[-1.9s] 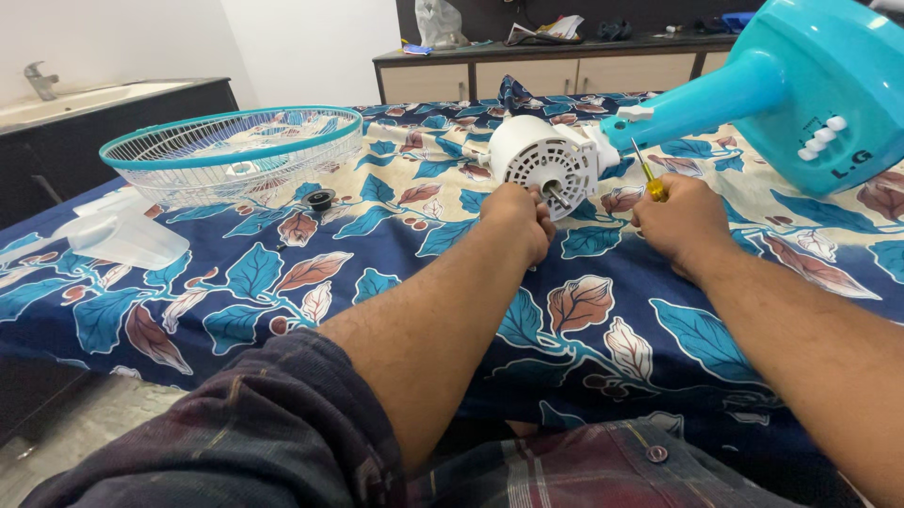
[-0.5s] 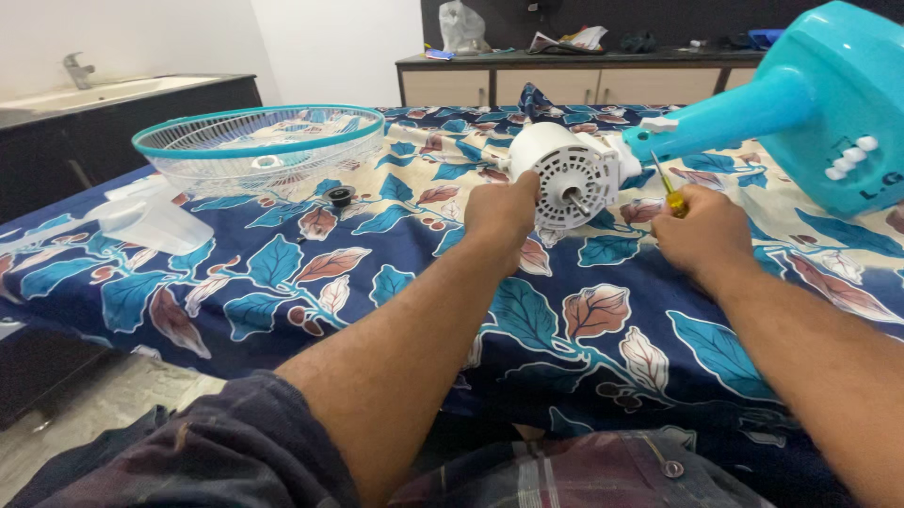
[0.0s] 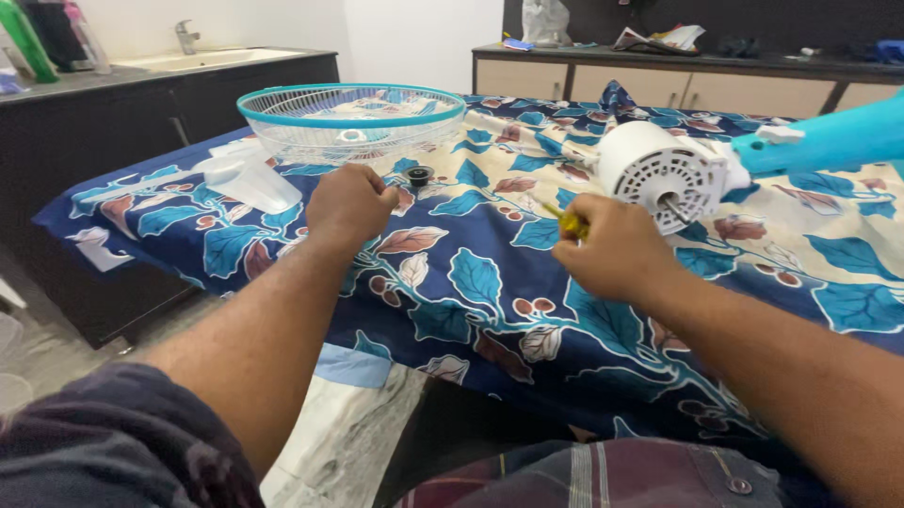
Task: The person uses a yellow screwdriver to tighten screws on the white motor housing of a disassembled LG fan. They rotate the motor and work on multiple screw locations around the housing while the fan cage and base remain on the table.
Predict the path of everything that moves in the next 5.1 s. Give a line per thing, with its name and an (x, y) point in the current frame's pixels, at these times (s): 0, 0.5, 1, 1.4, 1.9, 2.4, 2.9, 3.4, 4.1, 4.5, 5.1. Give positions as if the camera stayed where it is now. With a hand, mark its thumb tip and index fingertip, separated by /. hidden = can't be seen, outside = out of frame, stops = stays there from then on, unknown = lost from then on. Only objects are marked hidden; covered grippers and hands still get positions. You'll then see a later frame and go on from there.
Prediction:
yellow screwdriver: (568, 222) (497, 239) (543, 223) (673, 240) (705, 215) (687, 226) (685, 223) (684, 221) (686, 208) (699, 201) (692, 199)
left hand: (392, 193)/(382, 195) (365, 212)/(356, 210) (365, 210)/(351, 209) (365, 214)/(346, 199) (600, 205)/(576, 192) (708, 272)/(675, 206) (705, 271)/(678, 210) (706, 268)/(681, 212) (704, 253)/(666, 206) (662, 212)/(682, 227) (674, 202)/(682, 217)
right hand: (564, 246)/(570, 236) (496, 254)/(502, 241) (547, 238)/(546, 207) (649, 267)/(657, 248) (711, 205)/(702, 214) (700, 209)/(676, 210) (696, 211)/(689, 213) (695, 208)/(685, 211) (720, 214)/(688, 218) (746, 207)/(704, 216) (726, 199)/(694, 210)

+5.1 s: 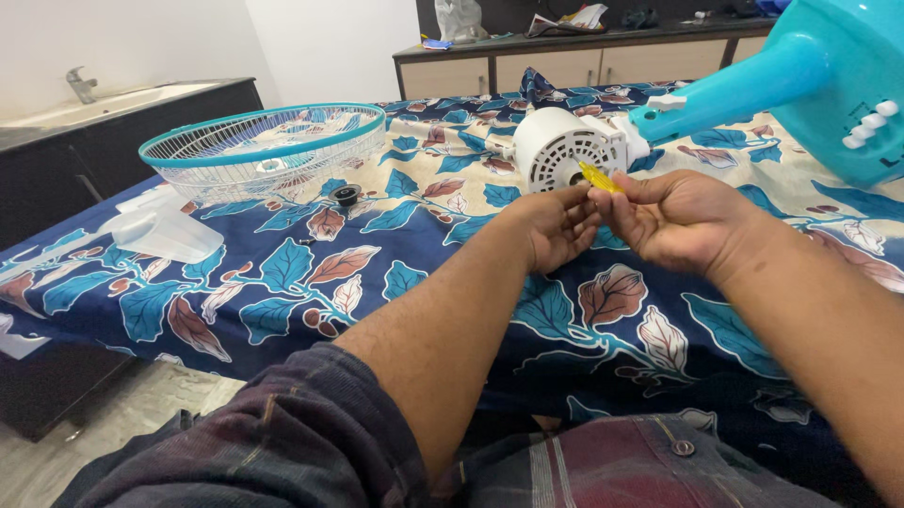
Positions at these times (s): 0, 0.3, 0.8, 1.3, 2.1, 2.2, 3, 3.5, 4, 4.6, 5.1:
left hand: (585, 182)/(595, 195) (582, 183)/(590, 196) (583, 181)/(591, 198) (580, 180)/(586, 196) (586, 178)/(588, 195) (587, 179)/(589, 195) (580, 183)/(587, 198) (578, 183)/(585, 198) (575, 176)/(587, 193) (621, 190)/(606, 179) (612, 187)/(593, 173)
right hand: (624, 173)/(600, 187) (610, 175)/(596, 188) (606, 196)/(626, 178) (597, 196)/(626, 176) (588, 159)/(594, 176) (589, 164)/(593, 180) (601, 157)/(598, 168) (593, 173)/(593, 168) (583, 177)/(578, 171) (590, 160)/(580, 172) (598, 183)/(564, 176)

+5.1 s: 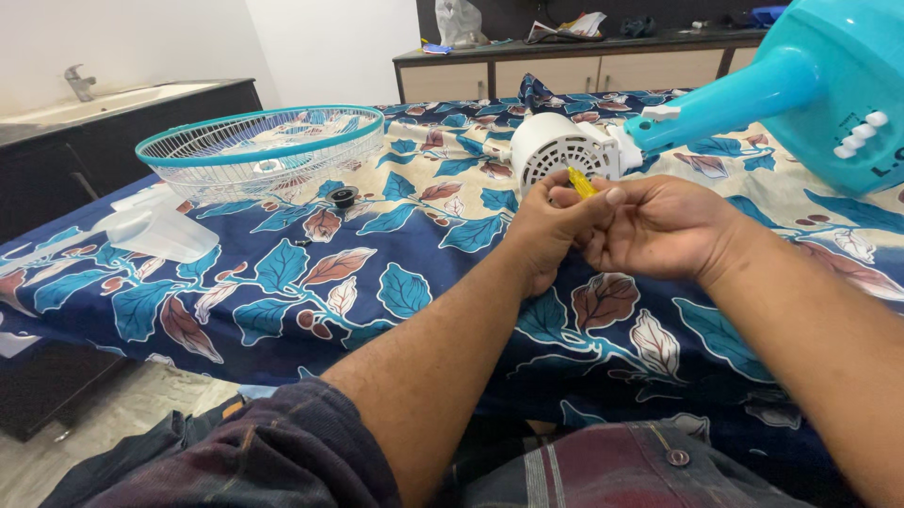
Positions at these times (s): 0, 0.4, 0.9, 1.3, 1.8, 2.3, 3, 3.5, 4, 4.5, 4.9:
left hand: (612, 195)/(592, 180) (614, 201)/(581, 185) (604, 200)/(592, 183) (597, 198)/(596, 192) (574, 189)/(590, 194) (570, 194)/(584, 206) (576, 193)/(588, 204) stops
right hand: (598, 191)/(564, 183) (592, 180)/(578, 196) (594, 159)/(581, 180) (604, 182)/(578, 181) (598, 167)/(583, 185) (574, 172)/(574, 192) (591, 196)/(600, 175) (599, 178)/(597, 153) (591, 174)/(603, 195) (599, 192)/(607, 177) (593, 173)/(606, 181)

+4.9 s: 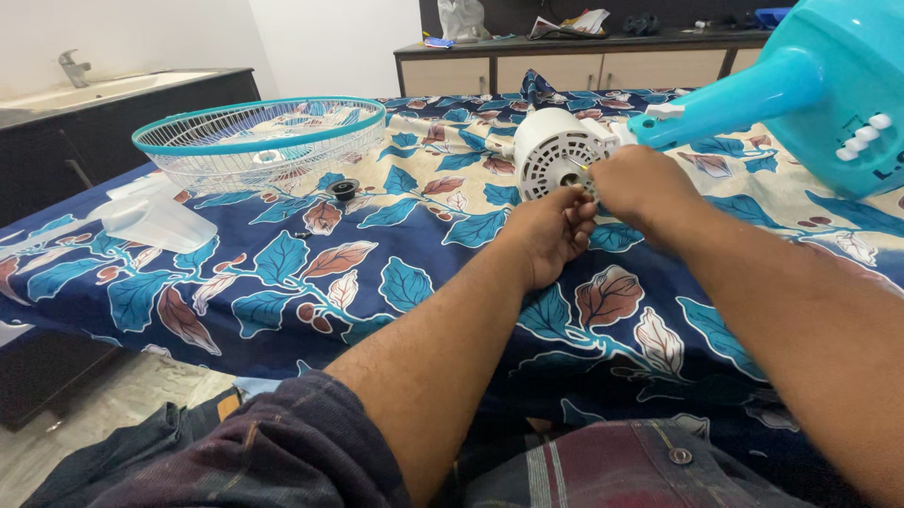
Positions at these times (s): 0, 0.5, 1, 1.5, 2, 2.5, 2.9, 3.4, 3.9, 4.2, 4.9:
yellow screwdriver: (586, 171) (612, 177) (605, 197) (537, 190) (529, 146) (563, 90) (559, 110) (553, 111) (528, 127) (508, 175) (510, 179)
left hand: (578, 188)/(588, 200) (571, 186)/(586, 201) (586, 178)/(563, 193) (545, 201)/(519, 200) (544, 149)/(528, 139) (575, 82)/(554, 65) (567, 69)/(544, 57) (560, 72)/(542, 79) (521, 102)/(506, 108) (513, 179)/(502, 169) (512, 187)/(509, 178)
right hand: (595, 171)/(608, 179) (618, 152)/(605, 171) (619, 176)/(606, 187) (587, 191)/(580, 199) (574, 208)/(572, 194) (573, 208)/(569, 194) stops

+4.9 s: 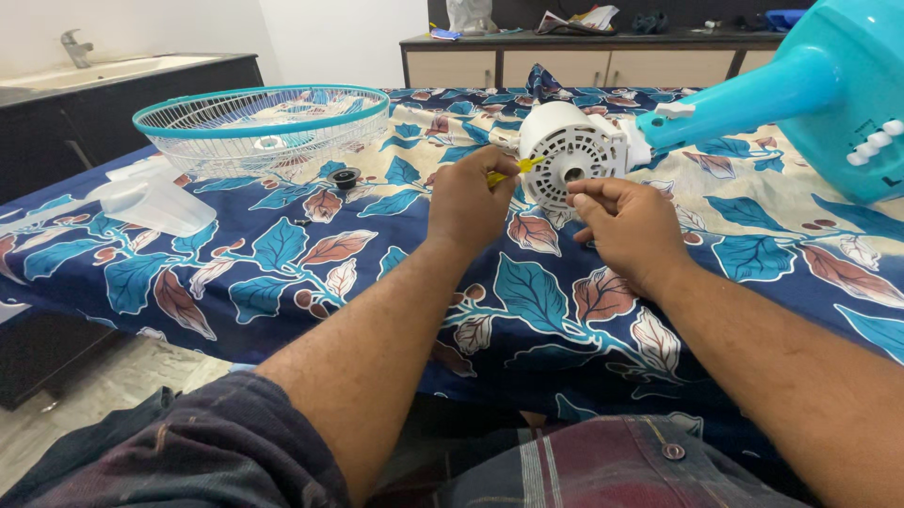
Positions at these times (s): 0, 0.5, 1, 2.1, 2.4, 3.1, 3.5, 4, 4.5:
yellow screwdriver: (514, 169) (520, 174) (516, 171) (516, 166) (573, 148) (568, 194) (625, 169) (621, 164) (598, 157)
turquoise fan with white motor housing: (710, 113) (712, 113) (712, 112) (719, 116) (720, 114) (718, 121) (718, 123) (713, 119) (733, 127)
left hand: (517, 178)/(514, 168) (521, 179)/(513, 172) (518, 179)/(509, 168) (514, 176)/(502, 169) (568, 156)/(558, 143) (601, 204)/(585, 183) (562, 166)/(552, 187) (583, 179)/(576, 204) (589, 186)/(577, 193)
right hand: (577, 201)/(568, 190) (579, 202)/(569, 191) (578, 199)/(568, 188) (574, 205)/(569, 196) (570, 206)/(566, 186) (587, 166)/(581, 187) (614, 179)/(614, 170) (617, 165)/(622, 156) (594, 161)/(603, 155)

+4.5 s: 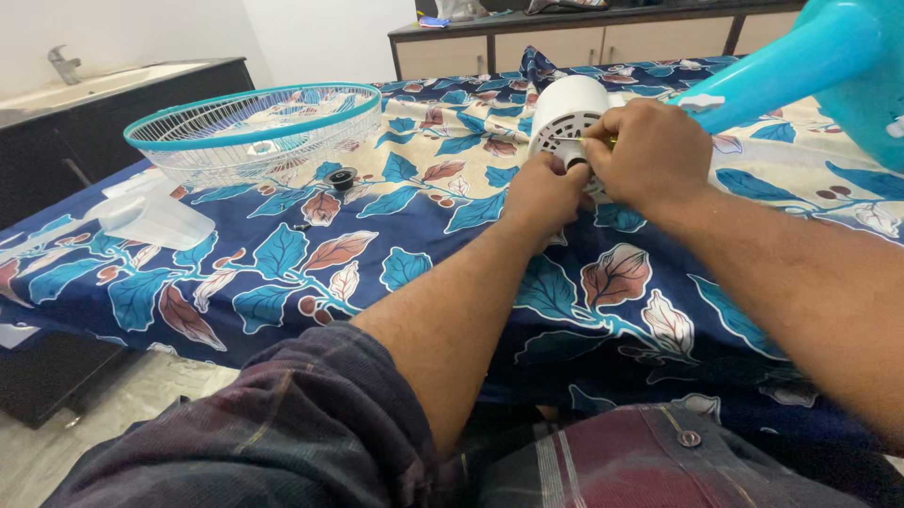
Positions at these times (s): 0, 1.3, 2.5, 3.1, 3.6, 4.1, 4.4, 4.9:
yellow screwdriver: (590, 140) hidden (608, 192) (604, 188) (603, 185) (588, 182) (578, 164) (571, 161)
left hand: (584, 170)/(572, 178) (576, 159)/(568, 175) (589, 175)/(583, 188) (596, 181)/(587, 202) (594, 184)/(577, 206) (602, 217)/(585, 202) (595, 192)/(572, 198) (585, 183)/(553, 168)
right hand: (587, 144)/(596, 137) (608, 129)/(612, 125) (604, 168)/(594, 183) (600, 163)/(591, 183) (595, 162)/(589, 180) (577, 162)/(581, 175) (582, 150)/(564, 172) (596, 147)/(567, 174)

